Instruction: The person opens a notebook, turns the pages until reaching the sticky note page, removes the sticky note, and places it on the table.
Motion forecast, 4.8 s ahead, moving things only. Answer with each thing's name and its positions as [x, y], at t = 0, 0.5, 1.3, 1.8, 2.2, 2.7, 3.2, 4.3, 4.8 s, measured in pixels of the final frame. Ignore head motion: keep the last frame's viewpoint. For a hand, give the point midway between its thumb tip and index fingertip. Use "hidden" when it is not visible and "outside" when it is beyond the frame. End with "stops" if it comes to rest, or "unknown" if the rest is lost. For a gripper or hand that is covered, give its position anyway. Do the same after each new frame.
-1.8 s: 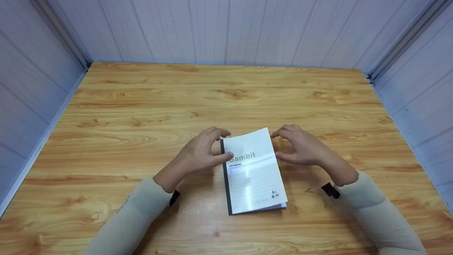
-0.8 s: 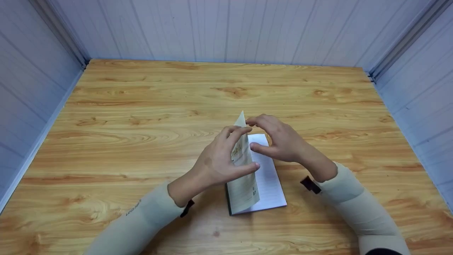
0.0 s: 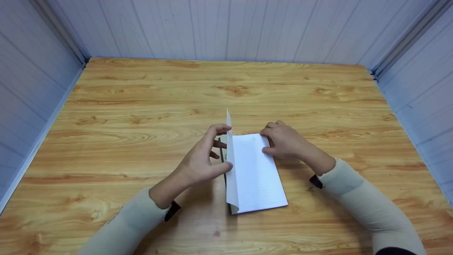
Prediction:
right hand: [259, 141] [262, 144] [259, 147] [258, 145] [256, 139] [257, 134] [246, 141] [234, 145] [250, 143]

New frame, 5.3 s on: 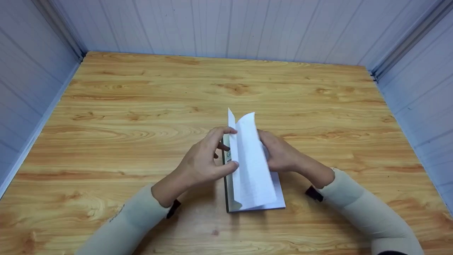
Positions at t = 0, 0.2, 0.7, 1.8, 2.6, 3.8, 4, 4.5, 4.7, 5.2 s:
white lined notebook: [253, 170] [253, 178] [252, 176] [252, 171] [252, 171] [252, 172] [251, 172] [251, 180] [251, 180] [251, 171]
right hand: [245, 147] [240, 147] [237, 146] [261, 143] [260, 136] [250, 138] [244, 144] [235, 149] [235, 148] [256, 144]

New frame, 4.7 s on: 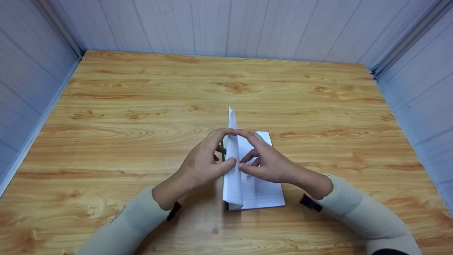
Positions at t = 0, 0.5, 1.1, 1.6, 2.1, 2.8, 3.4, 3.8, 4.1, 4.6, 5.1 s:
white lined notebook: [251, 178] [251, 170] [251, 169] [251, 169] [251, 170] [252, 169] [252, 169] [251, 170] [251, 173] [251, 177] [251, 172]
right hand: [234, 147] [256, 142] [260, 144] [259, 144] [259, 145] [263, 132] [256, 131] [244, 145] [240, 148] [236, 148] [240, 145]

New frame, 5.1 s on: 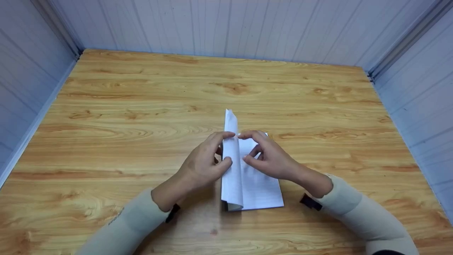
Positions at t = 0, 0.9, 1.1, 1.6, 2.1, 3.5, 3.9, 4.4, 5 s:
right hand: [239, 146] [257, 142] [258, 141] [258, 143] [258, 143] [262, 134] [263, 135] [258, 136] [243, 144]

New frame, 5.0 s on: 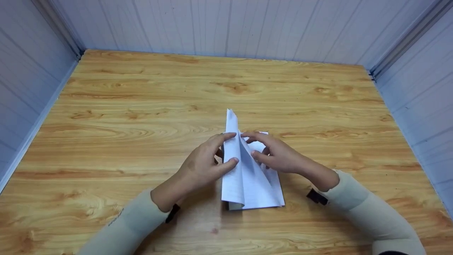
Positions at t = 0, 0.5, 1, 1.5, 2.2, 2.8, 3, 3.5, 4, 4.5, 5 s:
right hand: [244, 143] [242, 146] [239, 147] [238, 146] [253, 142] [258, 142] [259, 142] [257, 142] [262, 128] [262, 134] [260, 133]

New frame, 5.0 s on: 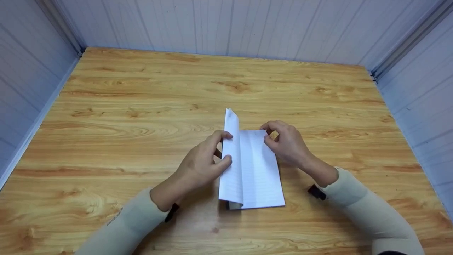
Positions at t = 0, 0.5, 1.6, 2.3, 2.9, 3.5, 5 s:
left hand: [228, 145] [230, 145] [238, 149] [228, 150] [225, 147] [228, 143] [228, 143]
right hand: [261, 132] [250, 138] [238, 145] [253, 140] [260, 140] [259, 139] [262, 134]

